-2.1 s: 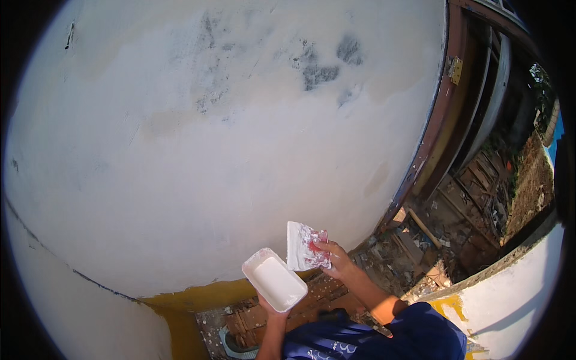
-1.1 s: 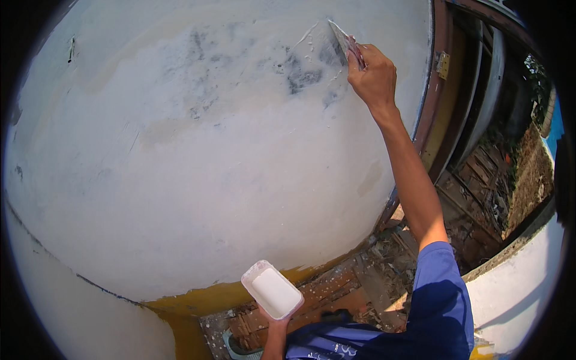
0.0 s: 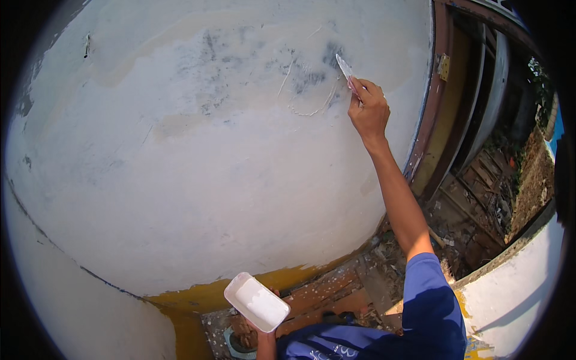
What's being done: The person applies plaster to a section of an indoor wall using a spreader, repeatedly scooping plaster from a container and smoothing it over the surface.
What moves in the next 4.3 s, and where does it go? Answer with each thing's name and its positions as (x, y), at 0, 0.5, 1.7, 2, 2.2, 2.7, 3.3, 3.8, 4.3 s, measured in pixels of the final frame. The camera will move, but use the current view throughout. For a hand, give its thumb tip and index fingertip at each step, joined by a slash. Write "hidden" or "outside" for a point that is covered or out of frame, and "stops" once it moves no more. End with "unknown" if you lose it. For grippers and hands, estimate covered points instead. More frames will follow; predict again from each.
red plaster spreader: (348, 75) (341, 85) (378, 67) (307, 139) (352, 70) (291, 133) (278, 137) (274, 92) (295, 64)
left hand: (242, 309)/(257, 289) (240, 308)/(253, 289) (242, 313)/(257, 292) (237, 318)/(251, 297) (240, 316)/(250, 294) (240, 311)/(253, 291) (245, 311)/(258, 292) (241, 315)/(251, 296) (237, 316)/(248, 298)
right hand: (353, 97)/(350, 83) (343, 103)/(342, 89) (371, 82)/(369, 72) (323, 148)/(313, 132) (359, 84)/(355, 71) (311, 137)/(296, 123) (300, 139)/(283, 130) (284, 116)/(272, 96) (308, 88)/(296, 70)

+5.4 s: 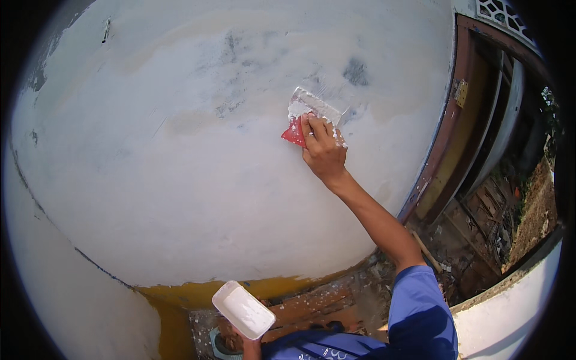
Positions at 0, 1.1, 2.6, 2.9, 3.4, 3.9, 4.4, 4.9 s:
red plaster spreader: (308, 116) (352, 42) (284, 171) (303, 97) (367, 79) (399, 70) (383, 67) (368, 94)
right hand: (309, 139)/(302, 119) (359, 68)/(351, 51) (304, 178)/(288, 164) (315, 116)/(302, 98) (367, 107)/(365, 83) (400, 87)/(399, 74) (391, 86)/(387, 71) (378, 116)/(372, 96)

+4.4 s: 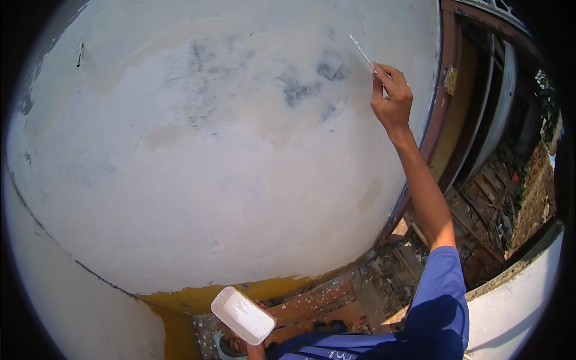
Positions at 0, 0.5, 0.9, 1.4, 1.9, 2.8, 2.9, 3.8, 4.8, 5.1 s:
white rectangular plastic tray: (243, 316) (246, 315) (248, 314) (249, 316) (251, 312) (256, 309) (257, 310) (257, 307) (256, 304) (250, 309)
red plaster spreader: (367, 59) (352, 88) (343, 130) (338, 127) (338, 124) (353, 50) (343, 49) (344, 100) (257, 284) (239, 297)
left hand: (229, 320)/(244, 302) (231, 323)/(247, 302) (246, 324)/(254, 303) (234, 321)/(252, 303) (240, 320)/(253, 299) (242, 310)/(263, 296) (244, 311)/(264, 296) (246, 308)/(265, 296) (234, 311)/(245, 294) (233, 317)/(242, 301)
right hand: (377, 78)/(371, 63) (365, 111)/(356, 90) (359, 145)/(345, 130) (356, 141)/(342, 129) (355, 139)/(342, 129) (373, 72)/(358, 53) (364, 65)/(349, 50) (364, 114)/(350, 99) (261, 285)/(261, 281) (247, 304)/(243, 295)

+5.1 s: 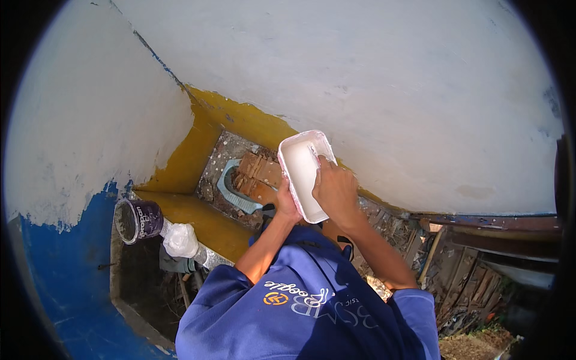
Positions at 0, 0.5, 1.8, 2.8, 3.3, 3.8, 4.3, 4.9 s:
white rectangular plastic tray: (307, 175) (312, 172) (297, 175) (228, 291) (224, 285) (215, 287) (220, 280) (196, 256)
red plaster spreader: (316, 159) (321, 148) (303, 166) (223, 274) (219, 266) (210, 269) (214, 262) (208, 253)
clear plastic cup: hidden hidden hidden hidden hidden (191, 241) (184, 239) (167, 258)
left hand: (283, 171)/(304, 161) (290, 166)/(312, 155) (273, 170)/(294, 156) (221, 301)/(217, 280) (215, 301)/(212, 278) (210, 305)/(204, 277) (215, 293)/(210, 277) (188, 274)/(184, 255)
right hand: (318, 174)/(320, 161) (326, 160)/(325, 146) (308, 178)/(309, 165) (199, 247)/(188, 242) (193, 236)/(185, 242) (199, 240)/(192, 243) (185, 237)/(181, 232) (187, 256)/(168, 260)

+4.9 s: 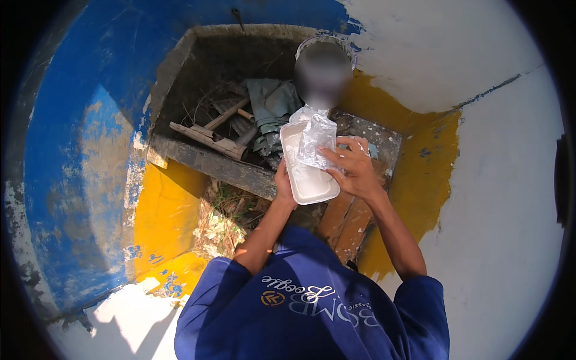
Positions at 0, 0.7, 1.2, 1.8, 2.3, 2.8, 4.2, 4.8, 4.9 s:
white rectangular plastic tray: (309, 164) (306, 170) (278, 202) (384, 233) (397, 294) (392, 296) (394, 282) (394, 287) (395, 289)
red plaster spreader: (309, 172) (329, 167) (300, 192) (412, 241) (412, 303) (403, 310) (407, 295) (411, 302) (410, 306)
clear plastic cup: (318, 144) (328, 133) (315, 133) hidden hidden hidden hidden hidden hidden
left hand: (284, 156)/(304, 144) (282, 162)/(303, 152) (257, 197)/(273, 184) (376, 217)/(392, 220) (408, 274)/(408, 288) (406, 278)/(403, 294) (404, 266)/(407, 277) (407, 268)/(410, 280) (408, 272)/(411, 283)
right hand: (326, 173)/(319, 150) (336, 141)/(336, 121) (331, 134)/(328, 122) (406, 253)/(408, 251) (405, 307)/(410, 309) (398, 311)/(401, 316) (399, 298)/(404, 299) (405, 305)/(411, 304) (405, 306)/(412, 305)

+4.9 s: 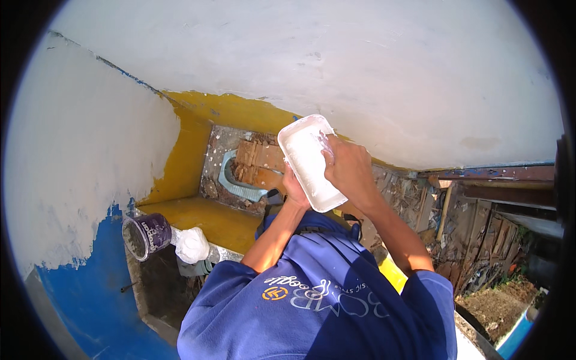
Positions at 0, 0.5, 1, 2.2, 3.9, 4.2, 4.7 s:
white rectangular plastic tray: (313, 163) (305, 161) (306, 162) (309, 158) (283, 156) stops
red plaster spreader: (325, 147) (311, 151) (306, 155) (315, 155) (282, 151) (282, 145) (295, 138)
left hand: (285, 156)/(308, 140) (278, 156)/(303, 140) (276, 157)/(300, 140) (279, 156)/(301, 141) (256, 156)/(278, 135) stops
right hand: (323, 156)/(326, 142) (312, 162)/(319, 156) (309, 166)/(313, 158) (318, 164)/(318, 151) (286, 160)/(292, 155) (285, 157)/(291, 152) (293, 147)/(294, 138)

